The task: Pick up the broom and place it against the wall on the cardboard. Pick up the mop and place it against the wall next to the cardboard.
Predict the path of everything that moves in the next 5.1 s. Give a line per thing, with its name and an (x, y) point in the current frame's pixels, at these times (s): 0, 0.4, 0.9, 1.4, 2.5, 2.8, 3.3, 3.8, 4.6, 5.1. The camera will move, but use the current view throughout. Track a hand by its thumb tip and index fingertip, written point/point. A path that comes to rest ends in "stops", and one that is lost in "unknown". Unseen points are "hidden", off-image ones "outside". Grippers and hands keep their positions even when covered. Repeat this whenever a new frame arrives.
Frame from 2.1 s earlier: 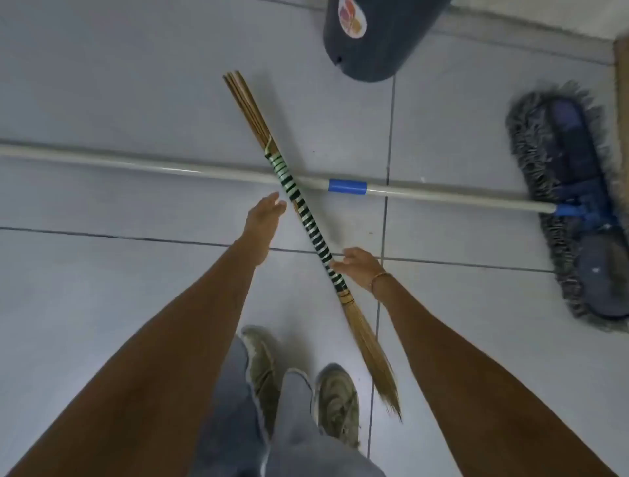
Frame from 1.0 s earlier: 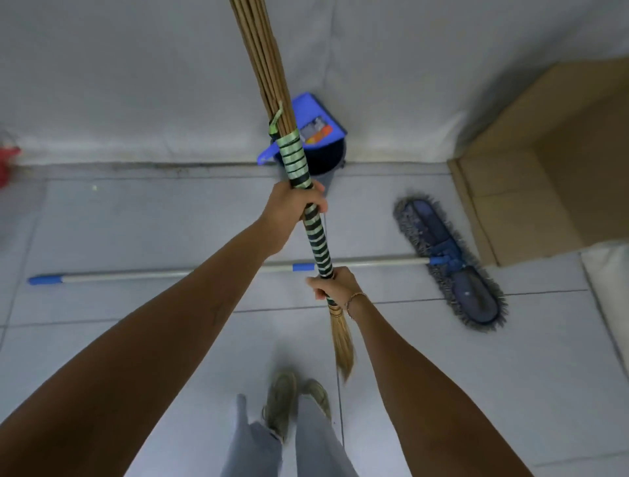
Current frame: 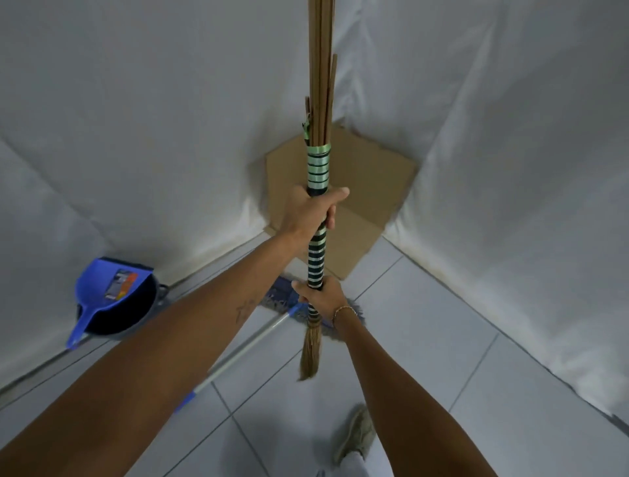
straw broom with green and black striped grip: (316, 258) (388, 203) (366, 160) (359, 122) (327, 142) (326, 151) stops
left hand: (347, 191)/(332, 207) (425, 130)/(417, 140) (392, 89)/(387, 100) (381, 58)/(381, 65) (331, 98)/(329, 97) (331, 107)/(328, 107) (327, 117)/(323, 116) (315, 118)/(313, 118) (359, 158)/(341, 153) (348, 243)/(323, 244)
right hand: (296, 285)/(303, 295) (375, 233)/(380, 237) (356, 178)/(371, 182) (355, 137)/(367, 135) (328, 147)/(329, 149) (326, 154)/(327, 156) (324, 157)/(326, 158) (339, 143)/(335, 143) (376, 151)/(368, 146) (352, 212)/(339, 206)

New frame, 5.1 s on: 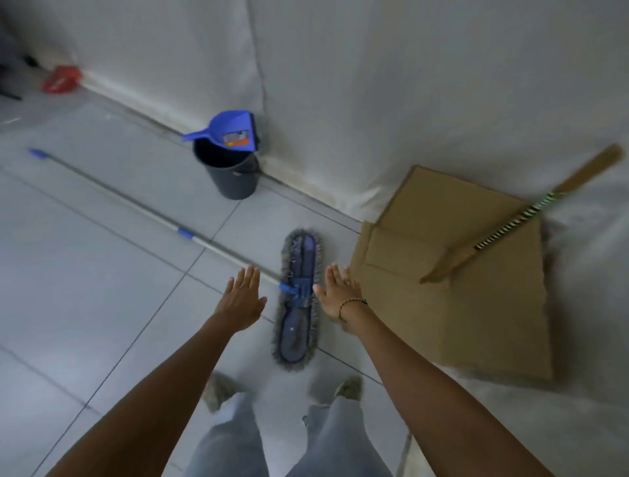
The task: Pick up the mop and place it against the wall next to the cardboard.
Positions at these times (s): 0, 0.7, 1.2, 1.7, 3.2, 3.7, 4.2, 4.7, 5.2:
blue flat mop with white handle: (186, 233) (186, 233) (186, 233) (186, 233) (129, 156) (116, 103) (142, 75) (267, 117) (359, 135)
left hand: (264, 294)/(253, 265) (60, 246)/(49, 233) (14, 158)/(10, 155) (32, 143)/(32, 157) (64, 60)/(52, 73) outside outside outside outside
right hand: (316, 285)/(330, 267) (122, 234)/(153, 233) (86, 165)/(113, 176) (97, 156)/(108, 172) (143, 175)/(142, 173) (136, 119)/(137, 117) (156, 75)/(161, 84) (271, 125)/(268, 122) (355, 134)/(360, 138)

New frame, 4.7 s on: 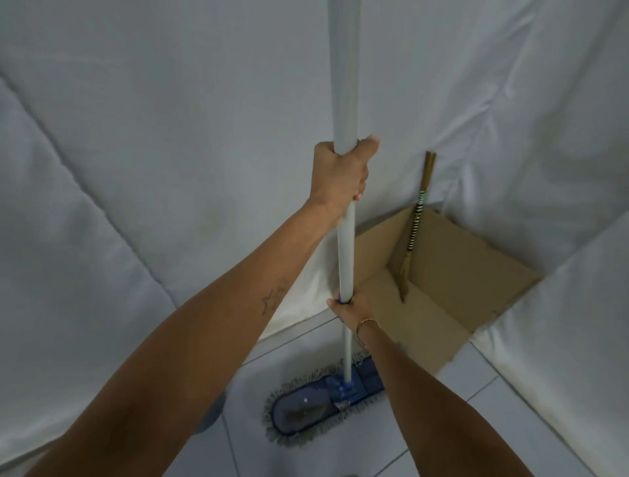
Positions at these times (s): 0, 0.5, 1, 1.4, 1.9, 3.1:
blue flat mop with white handle: (346, 301) (402, 249) (416, 202) (433, 190) (431, 189) (400, 194)
left hand: (374, 144)/(356, 166) (446, 98)/(439, 112) (446, 84)/(441, 91) (456, 87)/(456, 88) (448, 94)/(452, 96) (406, 116)/(401, 123)
right hand: (331, 305)/(341, 304) (381, 252)/(391, 251) (398, 212)/(407, 207) (413, 200)/(420, 198) (408, 204)/(416, 200) (405, 196)/(400, 195)

